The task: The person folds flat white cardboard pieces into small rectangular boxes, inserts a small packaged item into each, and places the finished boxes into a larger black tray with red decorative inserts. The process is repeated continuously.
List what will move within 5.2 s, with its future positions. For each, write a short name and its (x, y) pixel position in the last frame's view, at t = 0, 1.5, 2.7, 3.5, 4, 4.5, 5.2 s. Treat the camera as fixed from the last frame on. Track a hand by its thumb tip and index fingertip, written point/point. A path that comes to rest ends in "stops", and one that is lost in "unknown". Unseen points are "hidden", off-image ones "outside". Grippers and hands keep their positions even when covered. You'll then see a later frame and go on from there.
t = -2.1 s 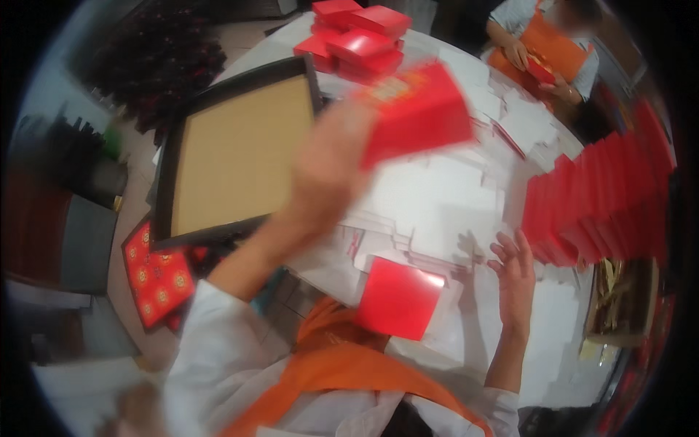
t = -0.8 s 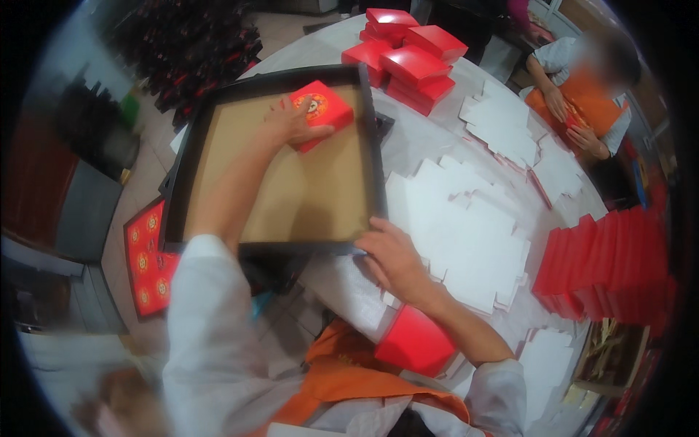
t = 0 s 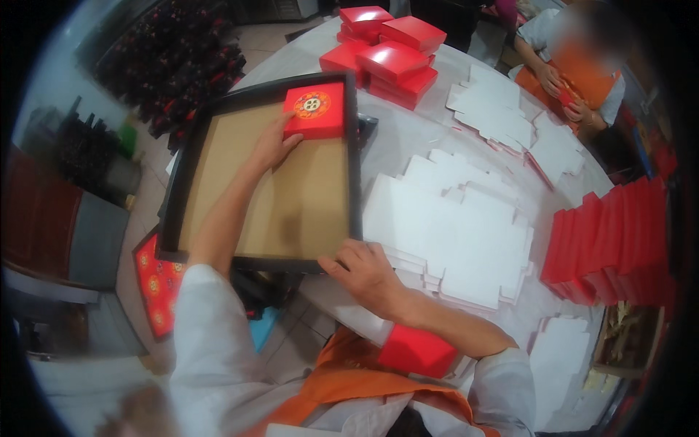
red box with gold emblem: (419, 350) (422, 276) (433, 295) (454, 315) (412, 371) (419, 367) (412, 371)
black tray with tan base: (265, 175) (300, 181) stops
clear plastic packet: hidden (597, 299) (502, 283) hidden hidden hidden hidden
left hand: (300, 137)/(290, 112) (398, 266)/(384, 249) (416, 297)/(387, 258) (415, 342)/(402, 296) (390, 334)/(392, 334) (412, 339)/(412, 325) (402, 342)/(407, 342)
right hand: (347, 274)/(326, 260) (586, 313)/(601, 305) (507, 292)/(525, 286) (490, 327)/(502, 312) (448, 355)/(450, 351) (453, 352)/(462, 346) (443, 359)/(443, 359)

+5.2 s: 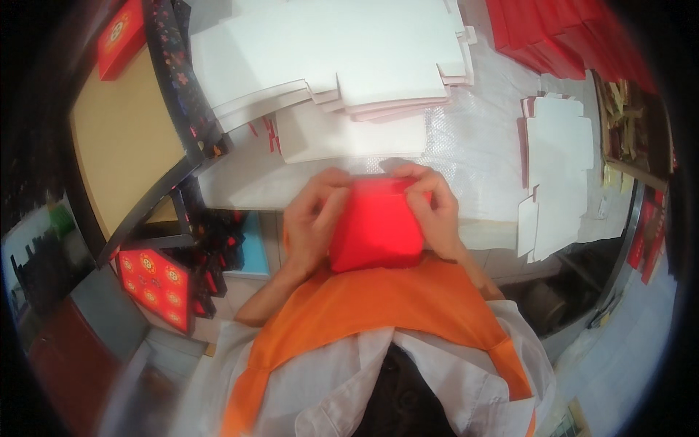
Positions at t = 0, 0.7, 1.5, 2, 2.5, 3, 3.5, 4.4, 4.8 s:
red box with gold emblem: (377, 223) (335, 166) (149, 74) (128, 78) (103, 144) stops
black tray with tan base: (131, 131) (131, 131) (131, 131) (131, 131) (105, 122) (97, 127) (96, 138) (102, 141) (102, 141)
left hand: (339, 194)/(347, 191) (320, 224)/(328, 156) (163, 112)/(119, 104) (169, 113)/(136, 85) (219, 140)/(194, 116) (240, 92)/(211, 76) (171, 187)/(149, 175) (223, 97)/(191, 86) (235, 90)/(206, 76)
right hand: (408, 191)/(408, 192) (379, 45)/(364, 57) (371, 74)/(358, 77) (460, 73)/(449, 64) (444, 52)/(462, 25) (444, 55)/(459, 31) (449, 56)/(458, 31) (450, 53)/(467, 29) unknown

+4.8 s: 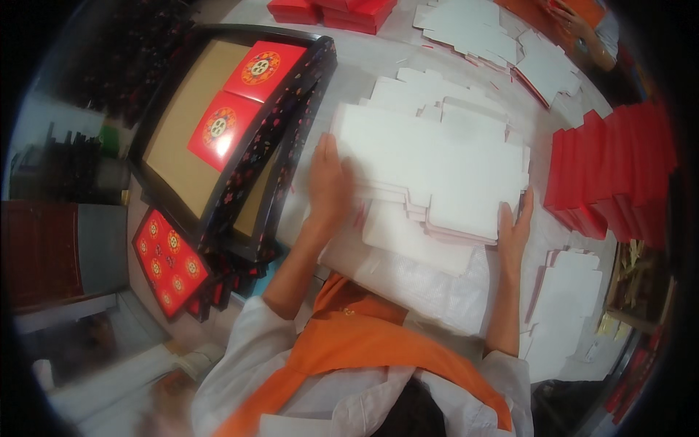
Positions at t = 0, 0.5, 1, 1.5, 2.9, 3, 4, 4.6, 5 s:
red box with gold emblem: (435, 161) (435, 161) (434, 156) (433, 164) (436, 145) (438, 149) (427, 259) (421, 281) (421, 279)
left hand: (347, 161)/(332, 137) (349, 163)/(346, 143) (333, 142)/(330, 126) (344, 140)/(333, 133) (325, 122)/(325, 112) (318, 123)/(319, 112) (400, 253)/(391, 240) (412, 274)/(411, 262) (412, 271)/(412, 259)

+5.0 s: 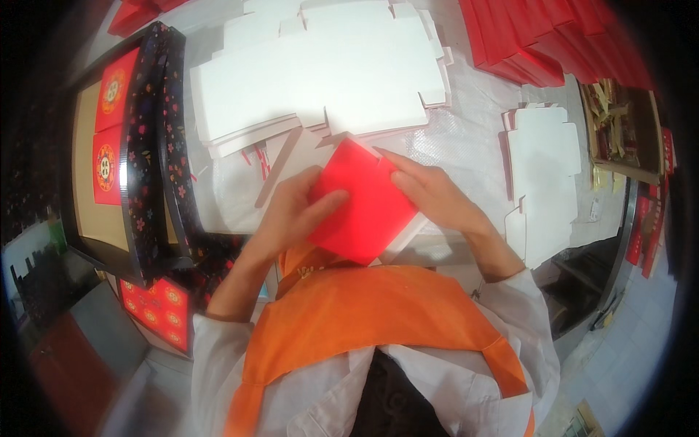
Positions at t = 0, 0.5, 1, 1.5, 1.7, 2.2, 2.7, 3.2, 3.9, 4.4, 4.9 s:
red box with gold emblem: (360, 201) (354, 216) (352, 213) (365, 153) (355, 170) (360, 235) (356, 230) (357, 233) (361, 237) (303, 116) (291, 133)
left hand: (343, 197)/(340, 183) (352, 201)/(354, 188) (349, 193)/(352, 185) (314, 136)/(280, 99) (316, 171)/(270, 117) (323, 214)/(315, 197) (320, 202)/(304, 186) (324, 198)/(324, 188) (341, 220)/(328, 190) (254, 115)/(256, 107) (249, 128)/(252, 120)
right hand: (394, 176)/(376, 155) (387, 192)/(366, 171) (385, 193)/(366, 170) (412, 165)/(430, 112) (396, 198)/(422, 135) (411, 184)/(389, 182) (395, 183)/(394, 170) (394, 184)/(386, 181) (389, 188)/(381, 190) (581, 106)/(583, 100) (599, 109)/(603, 107)

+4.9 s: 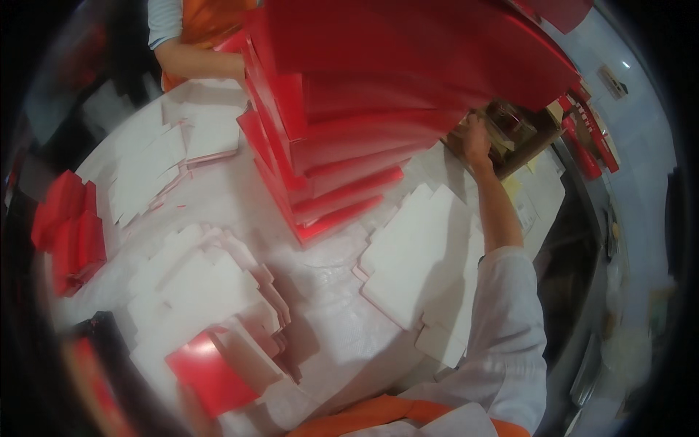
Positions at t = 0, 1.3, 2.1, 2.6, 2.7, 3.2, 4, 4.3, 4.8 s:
red box with gold emblem: (215, 374) (233, 382) (234, 379) (234, 377) (235, 377) (239, 368) (299, 396) (307, 402) (310, 434)
left hand: (187, 385)/(187, 373) (226, 407)/(195, 382) (226, 404)/(196, 378) (227, 400)/(197, 377) (226, 400)/(197, 376) (234, 391)/(204, 369) (299, 415)/(282, 405) (301, 430)/(273, 408) (280, 430)/(270, 419)
right hand: (465, 126)/(469, 119) (279, 318)/(278, 326) (265, 328)/(257, 313) (270, 323)/(275, 313) (270, 324)/(277, 317) (257, 342)/(261, 337) (301, 363)/(296, 336) (324, 382)/(318, 361) (321, 401)/(315, 403)

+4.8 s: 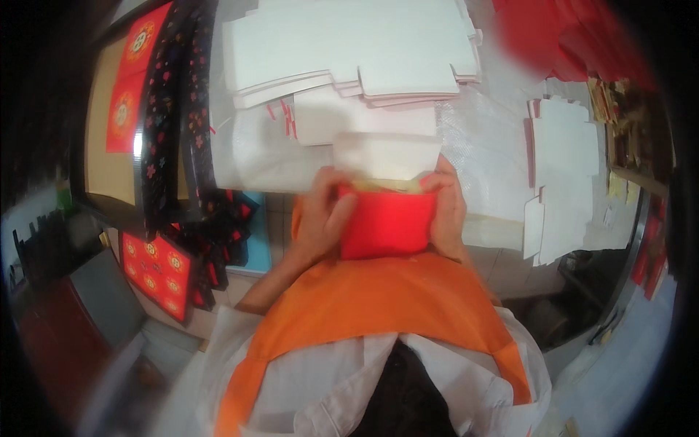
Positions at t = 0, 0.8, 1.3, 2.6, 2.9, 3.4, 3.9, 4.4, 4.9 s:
red box with gold emblem: (386, 221) (383, 207) (386, 209) (87, 202) (121, 179) (116, 167) (132, 153) (131, 149) (100, 191)
black tray with tan base: (123, 115) (123, 115) (123, 115) (123, 115) (123, 115) (123, 115) (125, 95) (119, 102) (109, 114)
left hand: (348, 199)/(347, 177) (360, 176)/(363, 164) (357, 182)/(359, 174) (108, 234)/(76, 192) (132, 207)/(110, 171) (131, 192)/(103, 163) (151, 173)/(123, 149) (139, 170)/(111, 160) (112, 227)/(85, 214)
right hand: (435, 184)/(427, 182) (427, 168)/(423, 163) (428, 175)/(417, 176) (424, 20)/(399, 18) (427, 30)/(406, 29) (415, 34)/(399, 34) (307, 45)/(297, 50) (174, 114)/(159, 114) (159, 176)/(138, 166)

